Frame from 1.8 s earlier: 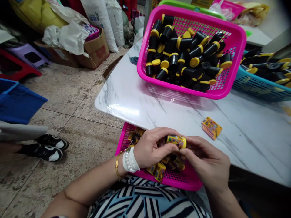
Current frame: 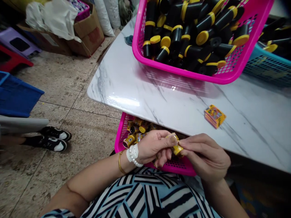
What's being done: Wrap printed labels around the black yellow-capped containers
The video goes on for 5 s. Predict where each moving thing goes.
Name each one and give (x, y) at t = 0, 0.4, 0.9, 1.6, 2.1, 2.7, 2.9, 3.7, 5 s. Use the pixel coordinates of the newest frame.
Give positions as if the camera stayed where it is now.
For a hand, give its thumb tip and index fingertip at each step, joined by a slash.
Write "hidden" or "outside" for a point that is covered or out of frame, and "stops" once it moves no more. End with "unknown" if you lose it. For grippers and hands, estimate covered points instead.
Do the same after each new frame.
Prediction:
labelled yellow-capped container: (176, 145) (169, 149) hidden hidden hidden hidden hidden hidden hidden
yellow printed label sleeve: hidden hidden (239, 112) (199, 122) (183, 120) (182, 120) (181, 119) (176, 140) (168, 128)
left hand: (180, 138)/(173, 146) (171, 144)/(168, 155) unknown
right hand: (180, 150)/(181, 145) (177, 157)/(174, 157) (219, 131)/(225, 120) (200, 128)/(197, 123) (185, 123)/(182, 120) (184, 123)/(182, 120) (184, 124)/(182, 120) (174, 144)/(168, 141) (174, 133)/(175, 116)

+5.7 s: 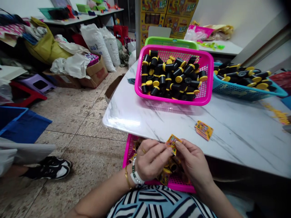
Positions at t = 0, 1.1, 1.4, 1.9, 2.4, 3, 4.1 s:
pink basket of black yellow-capped containers: (174, 76) (174, 76) (174, 76) (174, 76) (174, 76) (170, 83) (174, 84)
yellow printed label sleeve: (173, 144) (175, 126) (170, 128) (161, 128) (162, 107) (161, 109) (159, 113)
left hand: (169, 157)/(173, 150) (170, 131)/(171, 131) (170, 131)/(169, 131) (162, 123)/(161, 125) (163, 99)/(161, 106) (160, 99)/(158, 106) (154, 105)/(152, 108)
right hand: (175, 144)/(170, 145) (178, 122)/(175, 129) (173, 129)/(171, 133) (171, 109)/(171, 117) (153, 59)/(158, 55) (156, 83)/(159, 77) (182, 79)/(180, 79)

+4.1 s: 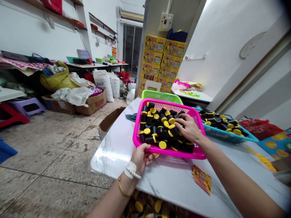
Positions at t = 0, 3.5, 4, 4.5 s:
pink basket of black yellow-capped containers: (168, 128) (176, 133) (179, 139) (179, 142)
yellow printed label sleeve: (155, 155) (153, 159) (152, 160) (151, 160)
left hand: (150, 144)/(149, 148) (150, 144)/(143, 152) (148, 143)/(144, 153) (144, 143)/(148, 150)

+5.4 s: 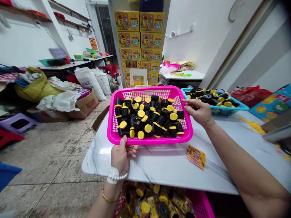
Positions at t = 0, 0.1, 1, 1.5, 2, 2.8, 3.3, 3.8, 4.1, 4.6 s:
yellow printed label sleeve: (134, 147) (134, 146) (134, 160) (139, 176) (143, 180) (139, 193) (145, 194) (148, 204) outside outside
black yellow-capped container: hidden hidden (193, 134) (158, 177) (156, 180) (148, 194) (147, 194) (150, 203) outside outside
left hand: (128, 134)/(130, 142) (130, 135)/(133, 140) (137, 159)/(138, 160) (140, 176)/(142, 176) (142, 176)/(142, 179) (149, 202)/(149, 185) (152, 195)/(153, 188) (153, 209)/(152, 197) (154, 213)/(155, 207) (161, 211)/(165, 212)
right hand: (184, 106)/(183, 100) (184, 110)/(182, 104) (187, 136)/(180, 125) (161, 182)/(151, 168) (160, 186)/(156, 175) (154, 200)/(147, 187) (155, 201)/(152, 191) (157, 214)/(157, 199) outside/(154, 204) outside

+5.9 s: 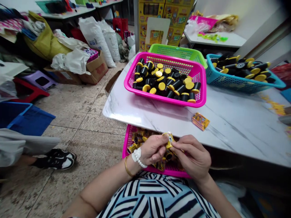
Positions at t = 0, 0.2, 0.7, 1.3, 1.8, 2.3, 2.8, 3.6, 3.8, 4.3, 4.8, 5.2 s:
yellow printed label sleeve: hidden hidden (198, 117) (167, 127) (162, 126) (160, 131) (149, 127) (149, 123) (151, 123) (152, 126) (150, 132) (154, 133)
black yellow-capped container: hidden hidden hidden hidden hidden hidden hidden (161, 124) (162, 122) (160, 128) (154, 133) (156, 133)
left hand: (171, 136)/(169, 147) (167, 142)/(163, 150) (168, 136)/(166, 133) (164, 124)/(163, 129) (158, 121)/(157, 125) (154, 130)/(154, 132) (148, 126)/(147, 131) (149, 122)/(149, 123) (150, 122)/(150, 124) (149, 123)/(149, 126) (155, 135)/(155, 129) (159, 132)/(161, 129)
right hand: (172, 148)/(171, 146) (171, 151)/(168, 150) (202, 118)/(199, 119) (168, 125)/(165, 125) (164, 125)/(166, 130) (165, 130)/(164, 137) (157, 118)/(157, 124) (162, 128)/(161, 120) (163, 125)/(163, 119) (160, 131)/(160, 124) (158, 138)/(157, 127) (163, 138)/(158, 128)

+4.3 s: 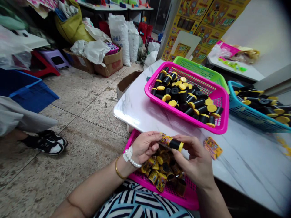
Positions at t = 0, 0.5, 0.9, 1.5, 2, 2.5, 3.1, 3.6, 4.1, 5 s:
yellow printed label sleeve: (166, 140) (163, 146) (167, 148) (171, 148) (171, 153) (172, 144) hidden hidden hidden hidden
black yellow-capped container: (175, 144) (168, 148) (169, 149) (173, 148) (173, 155) (173, 145) hidden hidden hidden hidden
left hand: (165, 136)/(162, 138) (172, 153)/(169, 144) (176, 150)/(174, 145) (177, 152)/(176, 147) (175, 150)/(174, 153) (175, 144)/(174, 151) (153, 161)/(149, 161) (151, 153)/(155, 143) (137, 142)/(133, 133) unknown
right hand: (174, 148)/(176, 141) (171, 155)/(175, 144) (176, 157)/(176, 146) (176, 155)/(179, 147) (177, 159)/(177, 152) (173, 156)/(174, 150) (184, 166)/(176, 161) (158, 175)/(155, 162) (183, 176)/(181, 164) (202, 198)/(201, 188)

